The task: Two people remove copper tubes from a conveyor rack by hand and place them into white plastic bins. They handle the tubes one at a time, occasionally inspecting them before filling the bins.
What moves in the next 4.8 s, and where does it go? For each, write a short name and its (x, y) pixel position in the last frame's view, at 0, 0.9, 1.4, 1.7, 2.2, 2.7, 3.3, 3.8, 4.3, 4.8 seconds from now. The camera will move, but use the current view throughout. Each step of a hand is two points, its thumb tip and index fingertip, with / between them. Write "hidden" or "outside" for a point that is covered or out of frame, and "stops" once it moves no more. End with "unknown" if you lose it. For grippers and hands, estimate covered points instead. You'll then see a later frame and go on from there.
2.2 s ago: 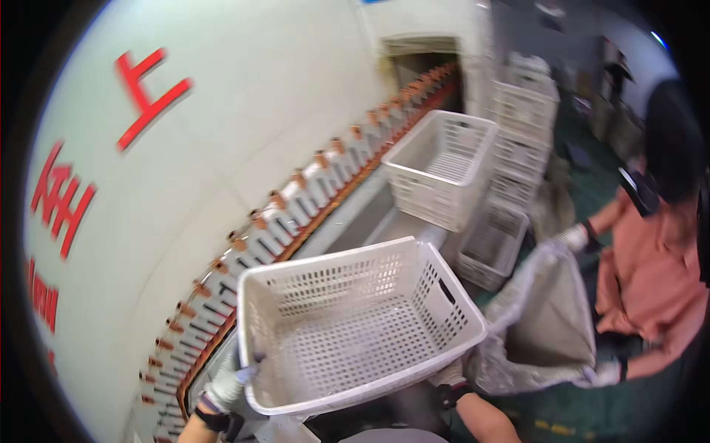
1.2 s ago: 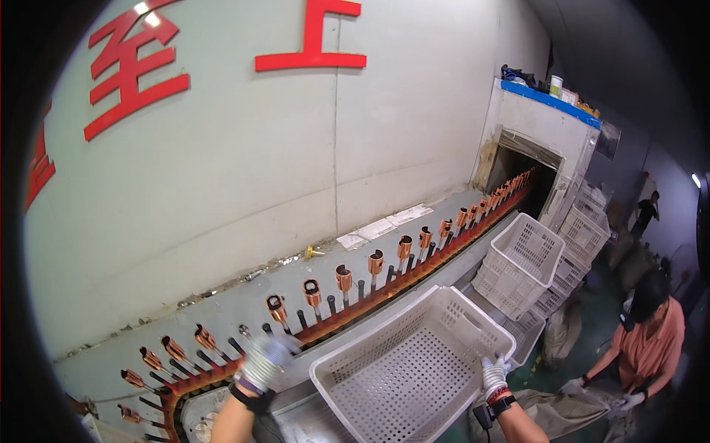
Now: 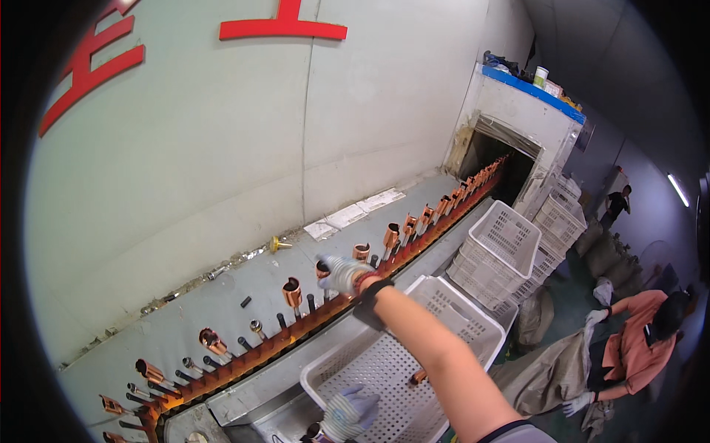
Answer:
copper tube: (362, 254) (341, 272) hidden hidden hidden hidden hidden hidden hidden hidden
copper tube: (392, 236) (392, 236) (380, 232) (426, 288) hidden hidden hidden hidden hidden hidden
copper tube: hidden (413, 209) (413, 209) (413, 209) (395, 248) hidden hidden hidden hidden hidden
copper tube: hidden hidden (453, 184) (453, 184) (453, 184) (464, 213) hidden hidden hidden hidden
copper tube: hidden hidden hidden hidden hidden hidden (459, 239) (473, 265) hidden hidden
copper tube: hidden hidden hidden hidden hidden hidden hidden (500, 231) (473, 233) hidden
left hand: (377, 409)/(380, 399) (416, 363)/(411, 357) (427, 350)/(420, 344) (431, 349)/(425, 342) (434, 352)/(427, 349) (461, 358)/(455, 349) outside (511, 429)/(504, 428) (539, 433)/(532, 434) (590, 384)/(583, 387)
right hand: (321, 280)/(320, 261) (338, 268)/(339, 257) (374, 247)/(366, 238) (418, 300)/(404, 289) (381, 264)/(378, 254) (410, 236)/(408, 225) (469, 276)/(463, 255) (468, 276)/(464, 269) (470, 245)/(461, 237) (470, 287)/(459, 277)

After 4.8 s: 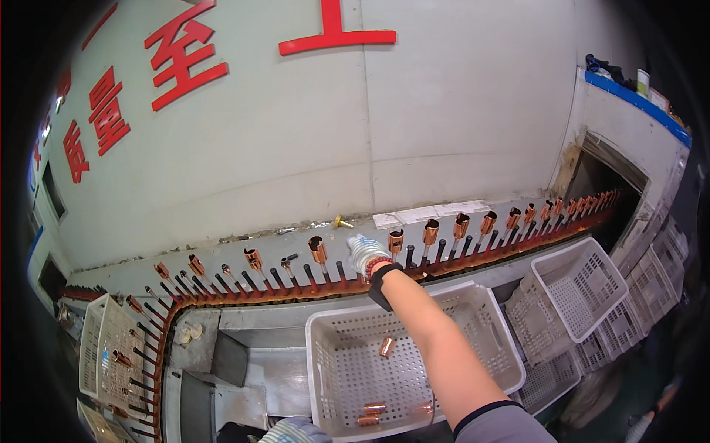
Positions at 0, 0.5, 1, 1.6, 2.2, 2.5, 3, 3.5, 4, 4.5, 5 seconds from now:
copper tube: (396, 241) (301, 244) hidden hidden hidden hidden hidden hidden hidden hidden hidden
copper tube: hidden hidden (378, 243) (378, 243) (267, 279) hidden hidden hidden hidden hidden hidden
copper tube: hidden hidden hidden (218, 193) (218, 193) (254, 206) hidden hidden hidden hidden hidden
copper tube: hidden hidden hidden hidden (260, 198) (260, 198) (275, 203) (251, 253) hidden hidden hidden
left hand: outside outside/(308, 442) (266, 353)/(267, 348) (238, 340)/(243, 339) (241, 331)/(248, 332) (246, 333)/(253, 332) (239, 323)/(243, 323) (248, 324)/(253, 325) (249, 331)/(256, 330) (244, 334)/(250, 333) (244, 331)/(250, 329)
right hand: (352, 258)/(352, 247) (294, 255)/(297, 247) (270, 252)/(274, 235) (270, 229)/(270, 217) (268, 257)/(275, 249) (292, 227)/(299, 217) (306, 214)/(313, 207) (292, 264)/(294, 255) (292, 250)/(293, 242) (319, 227)/(325, 221) (313, 215)/(317, 203)

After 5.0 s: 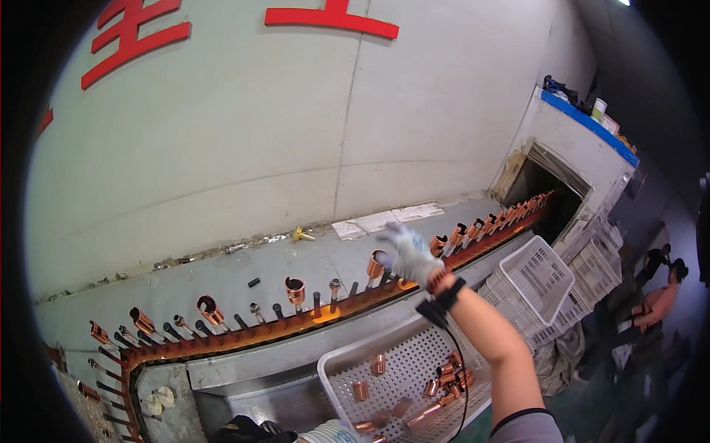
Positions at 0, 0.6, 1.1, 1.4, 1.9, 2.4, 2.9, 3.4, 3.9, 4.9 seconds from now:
copper tube: (389, 255) (353, 258) hidden hidden hidden hidden hidden hidden hidden hidden
copper tube: hidden (418, 239) (418, 239) (364, 280) hidden hidden hidden hidden hidden hidden
copper tube: hidden hidden hidden (428, 244) (428, 244) (409, 240) (380, 352) hidden hidden hidden
copper tube: hidden hidden hidden hidden hidden (437, 234) (437, 234) (399, 272) hidden hidden
copper tube: hidden hidden hidden hidden hidden hidden (430, 247) (430, 247) (418, 237) hidden
left hand: outside outside/(352, 434) (344, 441)/(346, 427) outside/(365, 431) outside/(378, 433) outside/(364, 435) outside/(364, 437) outside/(383, 438) outside/(383, 429) outside/(376, 438)
right hand: (385, 262)/(385, 243) (346, 264)/(344, 254) (370, 252)/(367, 229) (363, 294)/(360, 277) (380, 250)/(383, 237) (403, 248)/(402, 230) (388, 336)/(380, 322) (397, 283)/(397, 274) (413, 247)/(417, 232) (408, 285)/(408, 280)

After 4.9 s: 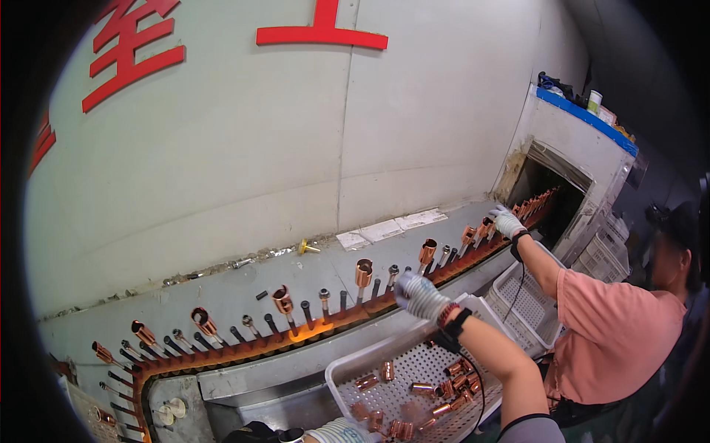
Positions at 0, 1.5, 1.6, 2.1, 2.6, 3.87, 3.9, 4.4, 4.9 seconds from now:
copper tube: hidden hidden hidden (451, 238) (451, 238) (379, 274) (378, 283) (403, 366) hidden
copper tube: hidden hidden hidden hidden hidden hidden hidden (429, 261) (383, 263)
left hand: outside/(372, 442) outside/(371, 439) outside/(380, 436) outside/(366, 433) outside/(371, 438) outside outside outside outside/(373, 433)
right hand: (402, 292)/(401, 286) (417, 321)/(415, 305) (423, 291)/(424, 273) (413, 248)/(420, 239) (377, 267)/(377, 261) (382, 290)/(383, 276) (379, 300)/(380, 287) (408, 375)/(405, 359) (376, 266)/(382, 258)

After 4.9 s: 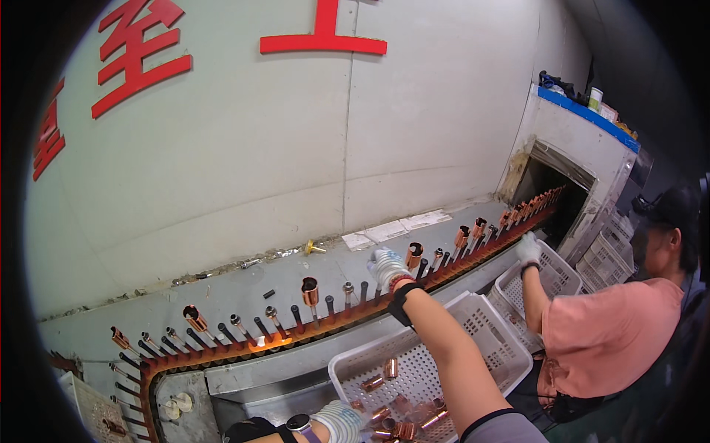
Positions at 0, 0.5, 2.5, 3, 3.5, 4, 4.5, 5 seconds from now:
copper tube: hidden hidden (463, 231) (439, 239) (417, 267) hidden hidden hidden
copper tube: hidden hidden hidden hidden hidden (445, 234) (416, 240) hidden
left hand: (369, 436)/(367, 419) (372, 430)/(367, 418) (371, 420)/(367, 418) (378, 417)/(373, 408) (382, 420)/(376, 415) (374, 422)/(373, 414) (371, 425)/(365, 423) (360, 417)/(354, 413)
right hand: (370, 264)/(376, 257) (384, 291)/(378, 272) (399, 290)/(397, 284) (437, 243)/(443, 235) (411, 277)/(414, 268) (410, 315)/(406, 302) (413, 249)/(414, 241) (364, 264)/(368, 256)

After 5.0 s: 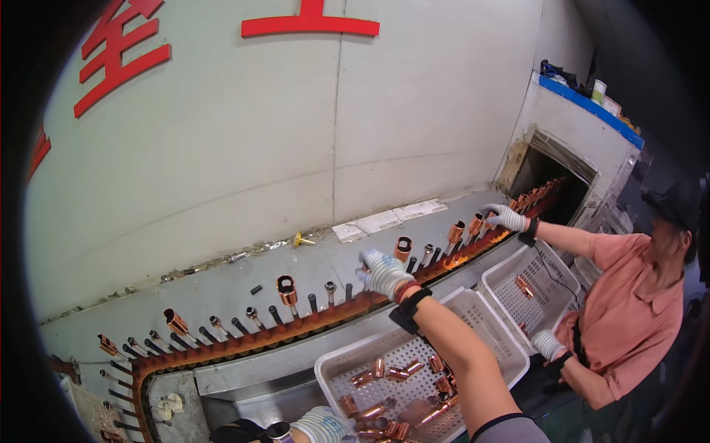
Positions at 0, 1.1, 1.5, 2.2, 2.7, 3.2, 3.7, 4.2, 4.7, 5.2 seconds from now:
copper tube: (403, 249) (433, 311) (426, 334) hidden hidden hidden hidden hidden hidden hidden
copper tube: hidden (433, 256) (433, 256) (392, 266) (364, 273) hidden hidden hidden hidden hidden
copper tube: hidden hidden hidden hidden hidden (422, 254) (378, 266) hidden hidden hidden
copper tube: hidden hidden hidden hidden hidden hidden (471, 237) (435, 254) (422, 299) (445, 318)
left hand: (351, 441)/(346, 436) (372, 442)/(369, 427) outside/(365, 432) outside/(368, 435) (382, 435)/(379, 420) (372, 437)/(369, 427) (382, 439)/(377, 427) outside/(367, 439) outside (386, 442)/(382, 434)
right hand: (359, 275)/(364, 266) (442, 312)/(435, 299) (425, 351)/(424, 325) (298, 358)/(289, 350) (356, 283)/(354, 271) (403, 347)/(396, 334) (373, 283)/(372, 277) (435, 259)/(439, 232) (421, 302)/(428, 288) (444, 325)/(439, 306)

